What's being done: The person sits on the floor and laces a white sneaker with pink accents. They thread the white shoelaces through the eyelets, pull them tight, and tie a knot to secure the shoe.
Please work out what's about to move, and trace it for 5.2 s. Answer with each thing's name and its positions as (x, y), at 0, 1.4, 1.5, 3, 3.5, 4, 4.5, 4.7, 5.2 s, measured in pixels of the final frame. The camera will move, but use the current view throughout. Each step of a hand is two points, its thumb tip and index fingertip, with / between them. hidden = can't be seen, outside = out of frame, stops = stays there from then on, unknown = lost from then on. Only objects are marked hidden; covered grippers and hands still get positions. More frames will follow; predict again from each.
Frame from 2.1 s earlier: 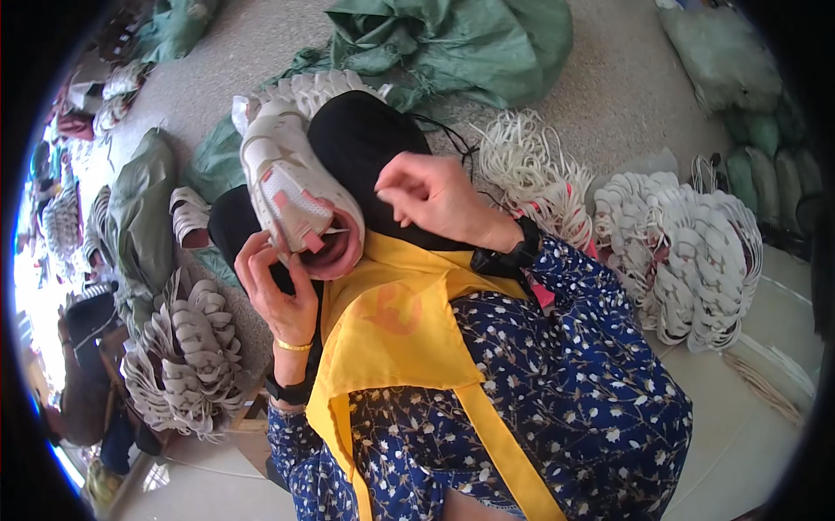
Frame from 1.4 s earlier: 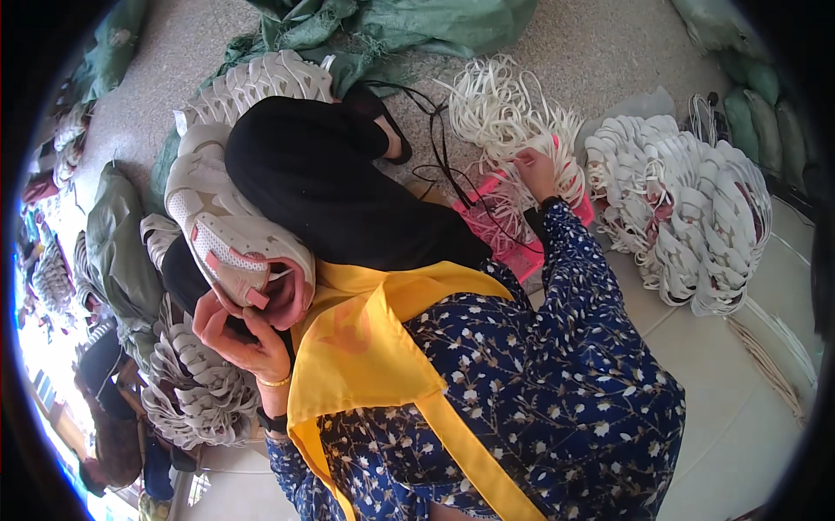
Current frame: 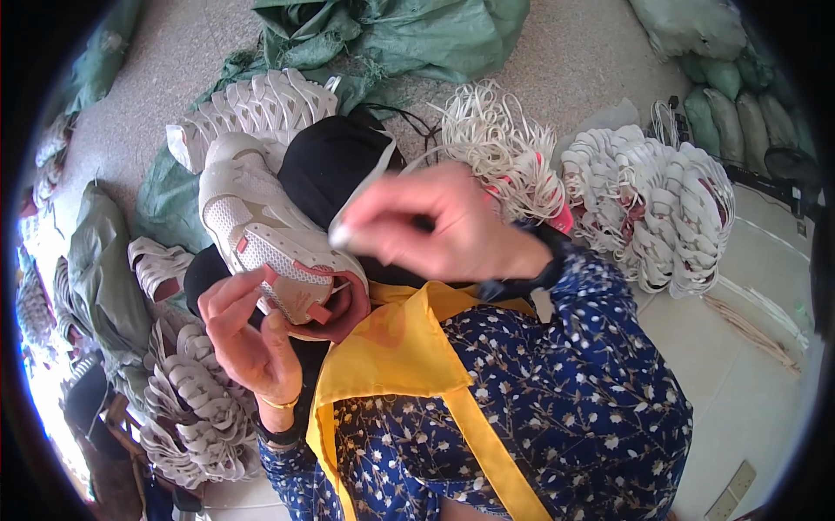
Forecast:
white sneaker with pink accents: (277, 240) (265, 253) (265, 253) (318, 274) (315, 274) (314, 273) (312, 278) stops
white shoelace: (374, 172) (355, 190) (318, 248) (293, 262) (288, 261) (282, 260) (282, 267) stops
left hand: (273, 312)/(259, 296) (253, 315)/(278, 333) (276, 320)/(292, 331) (289, 267)/(271, 281) (284, 268)/(269, 285) (281, 270)/(267, 285) (281, 269)/(264, 284) (281, 271)/(265, 281) (275, 277)/(266, 278)
right hand: (355, 244)/(345, 232) (472, 58)/(469, 51) (362, 153)/(346, 138) (307, 253)/(308, 250) (292, 249)/(297, 246) (288, 254)/(292, 247) (286, 257)/(287, 249) (288, 257)/(289, 251) (284, 264)/(275, 256)

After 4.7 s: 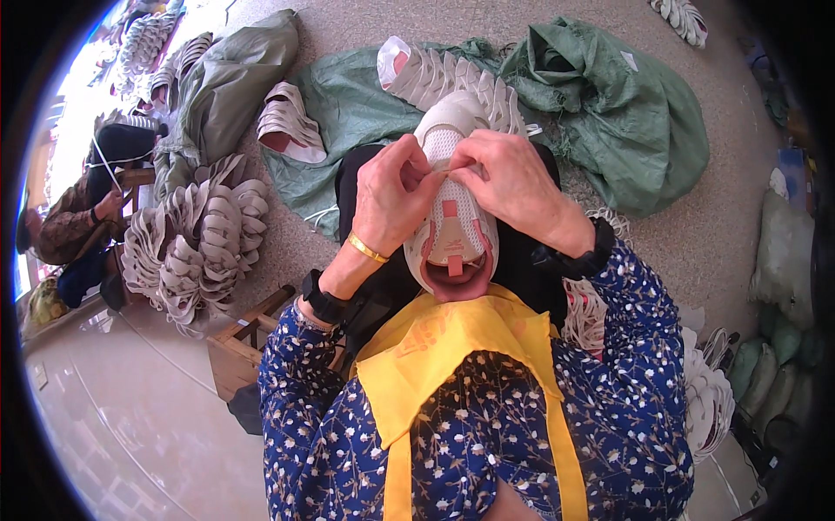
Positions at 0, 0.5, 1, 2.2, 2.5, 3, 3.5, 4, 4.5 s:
white shoelace: (445, 171) (441, 169) (442, 167) (453, 165) (422, 167) (429, 166) (424, 163) stops
left hand: (437, 174)/(420, 168) (431, 173)/(427, 167) (428, 160)/(424, 155) (395, 161)/(393, 157) (342, 197)/(334, 185) (351, 184)/(350, 177) (211, 228)/(210, 230) (161, 272)/(162, 273) (156, 270)/(154, 272)
right hand: (463, 169)/(467, 166) (452, 170)/(454, 159) (453, 165)/(456, 158) (478, 170)/(471, 152) (490, 174)/(484, 160) (502, 175)/(500, 167) (609, 184)/(603, 179) (671, 203)/(666, 195) (707, 222)/(703, 214)

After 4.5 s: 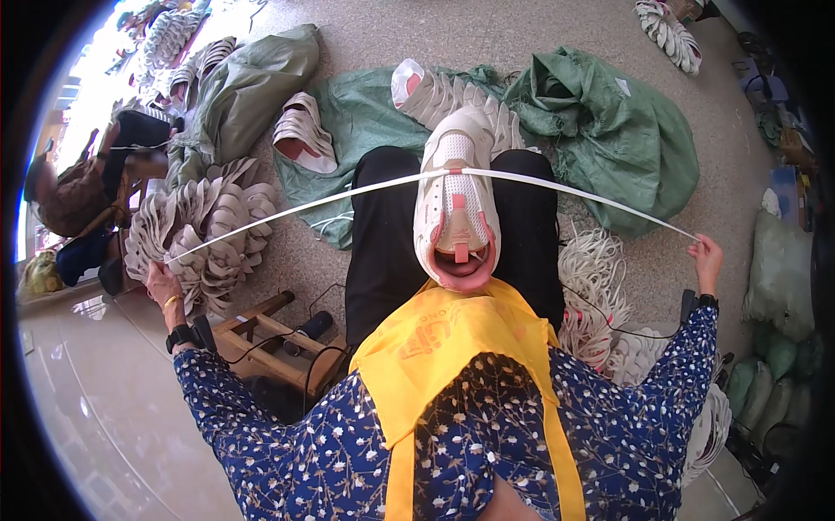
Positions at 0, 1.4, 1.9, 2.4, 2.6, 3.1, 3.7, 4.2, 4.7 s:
left hand: (161, 260)/(159, 262) (400, 217)/(392, 216) (416, 174)/(407, 169) (412, 172)/(410, 172) (413, 172)/(413, 171) (420, 166)/(415, 165) (435, 170)/(435, 169) (427, 173)/(418, 171) (431, 170)/(413, 169)
right hand: (699, 239)/(695, 232) (502, 189)/(501, 180) (487, 161)/(480, 157) (482, 163)/(478, 160) (480, 168)/(480, 165) (472, 170)/(476, 167) (470, 169)/(475, 163) (469, 168)/(476, 164) (477, 191)/(480, 165)

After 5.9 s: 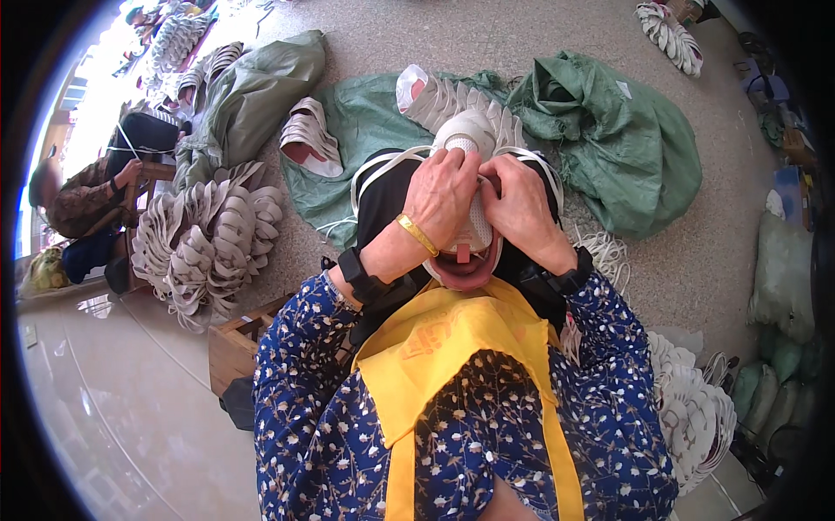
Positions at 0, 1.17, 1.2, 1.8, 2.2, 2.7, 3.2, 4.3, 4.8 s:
white sneaker with pink accents: (472, 208) (474, 205) (475, 205) (451, 210) (467, 202) (460, 208) (460, 214) (462, 220) (465, 201)
white shoelace: (398, 158) (399, 157) (400, 157) (421, 187) (467, 170) (461, 169) (452, 174) (448, 167) (464, 192)
left hand: (474, 184)/(470, 169) (472, 183)/(470, 170) (472, 183)/(469, 170) (396, 207)/(379, 204) (443, 199)/(434, 170) (433, 188)/(424, 166) (428, 183)/(428, 169) stops
right hand: (489, 182)/(486, 171) (481, 179)/(490, 167) (482, 179)/(489, 166) (451, 186)/(448, 176) (491, 141)/(474, 162) (450, 177)/(459, 177) (446, 180)/(452, 178) (448, 173)/(457, 173) (491, 229)/(504, 232)

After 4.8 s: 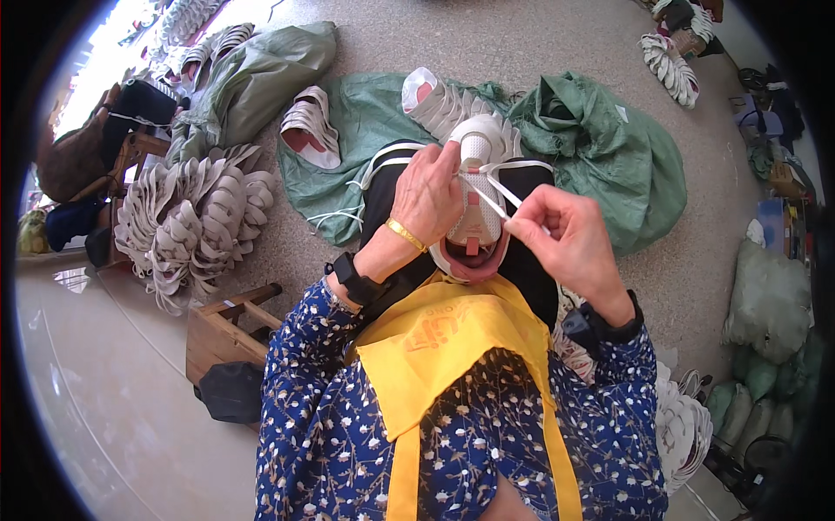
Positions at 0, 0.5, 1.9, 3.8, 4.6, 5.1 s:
white shoelace: (488, 185) (492, 161) (496, 147) hidden (462, 196) (463, 182)
left hand: (451, 174)/(453, 161) (487, 173)/(483, 173) (497, 166)/(487, 164) (465, 152)/(459, 147) (374, 246)/(362, 233) (318, 198)/(308, 195)
right hand: (511, 222)/(522, 226) (533, 159)/(529, 143) (499, 149)/(493, 151) unknown

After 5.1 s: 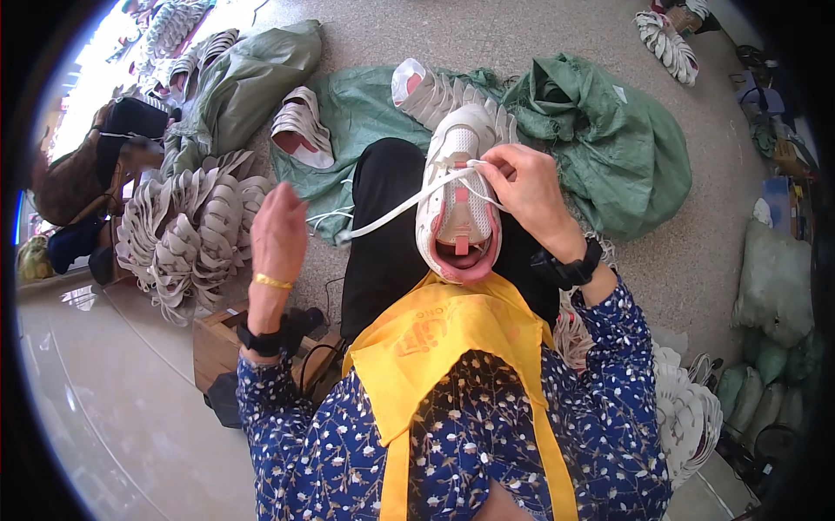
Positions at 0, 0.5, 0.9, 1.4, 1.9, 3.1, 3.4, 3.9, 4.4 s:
left hand: (305, 206)/(295, 205) (449, 159)/(438, 156) (447, 158)/(435, 165) (442, 167)/(434, 163) (438, 166)/(436, 159) (404, 178)/(389, 174) (388, 192)/(377, 188) (296, 239)/(290, 237) (205, 261)/(201, 265)
right hand: (483, 166)/(487, 157) (481, 152)/(473, 150) (481, 140)/(475, 142) (493, 169)/(498, 166) (540, 206)/(545, 211) (482, 184)/(489, 179) (509, 181)/(511, 178) (629, 217)/(629, 209) (661, 248)/(660, 242)

